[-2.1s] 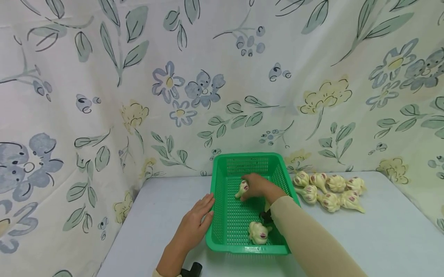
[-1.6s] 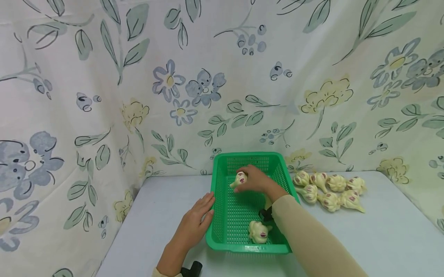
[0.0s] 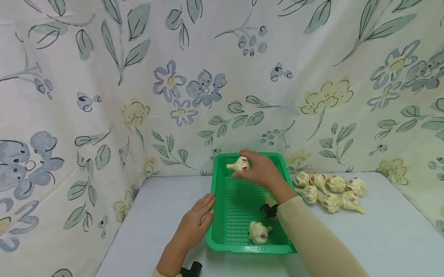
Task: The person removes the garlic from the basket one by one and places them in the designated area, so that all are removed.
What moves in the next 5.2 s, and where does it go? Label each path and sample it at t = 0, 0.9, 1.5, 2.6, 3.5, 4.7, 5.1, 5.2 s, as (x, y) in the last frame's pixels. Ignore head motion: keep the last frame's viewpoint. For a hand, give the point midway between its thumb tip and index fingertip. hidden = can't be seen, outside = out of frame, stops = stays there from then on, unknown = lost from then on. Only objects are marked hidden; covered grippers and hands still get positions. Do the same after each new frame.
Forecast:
white garlic bulb with purple marks: (241, 164) (320, 165) (370, 190) (374, 205) hidden (369, 202) stops
right hand: (236, 165) (315, 163) (368, 185) (379, 199) unknown

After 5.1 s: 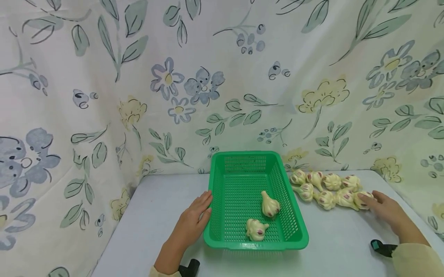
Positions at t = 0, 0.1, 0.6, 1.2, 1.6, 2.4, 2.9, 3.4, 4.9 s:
white garlic bulb with purple marks: (256, 229) (256, 229) (256, 229) (256, 229) (256, 229) (256, 230) (263, 230) (265, 230) (266, 209)
right hand: (372, 193) (370, 190) (326, 170) (270, 198) (261, 216) (257, 234) (262, 235) (262, 234) (264, 213)

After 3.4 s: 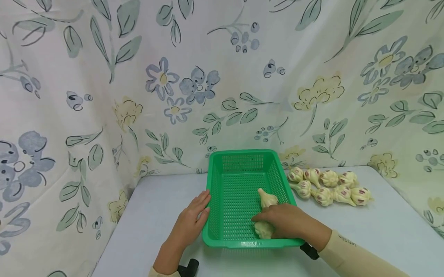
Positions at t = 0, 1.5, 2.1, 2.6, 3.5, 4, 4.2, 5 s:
white garlic bulb with purple marks: (264, 229) (264, 207) (266, 202) (270, 196) (281, 188) (312, 185) (312, 192) (311, 206)
right hand: (261, 232) (262, 211) (263, 204) (267, 197) (281, 187) (314, 182) (312, 191) (309, 206)

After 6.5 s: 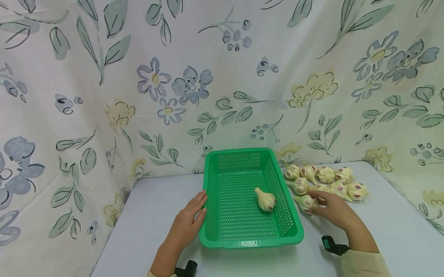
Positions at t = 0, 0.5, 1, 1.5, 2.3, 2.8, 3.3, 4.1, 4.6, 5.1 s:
right hand: (307, 202) (309, 202) (308, 202) (302, 190) (264, 205) (262, 209) (262, 215) (259, 207) stops

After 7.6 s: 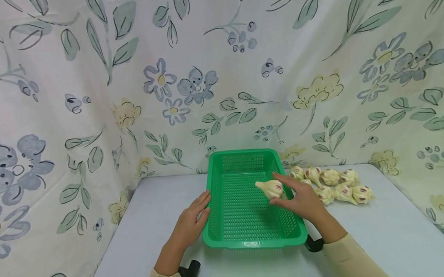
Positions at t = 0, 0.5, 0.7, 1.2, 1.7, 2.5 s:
white garlic bulb with long stem: (273, 189) (302, 181) (320, 182) (344, 203) (338, 210) hidden
right hand: (273, 190) (304, 182) (322, 181) (344, 201) (336, 210) unknown

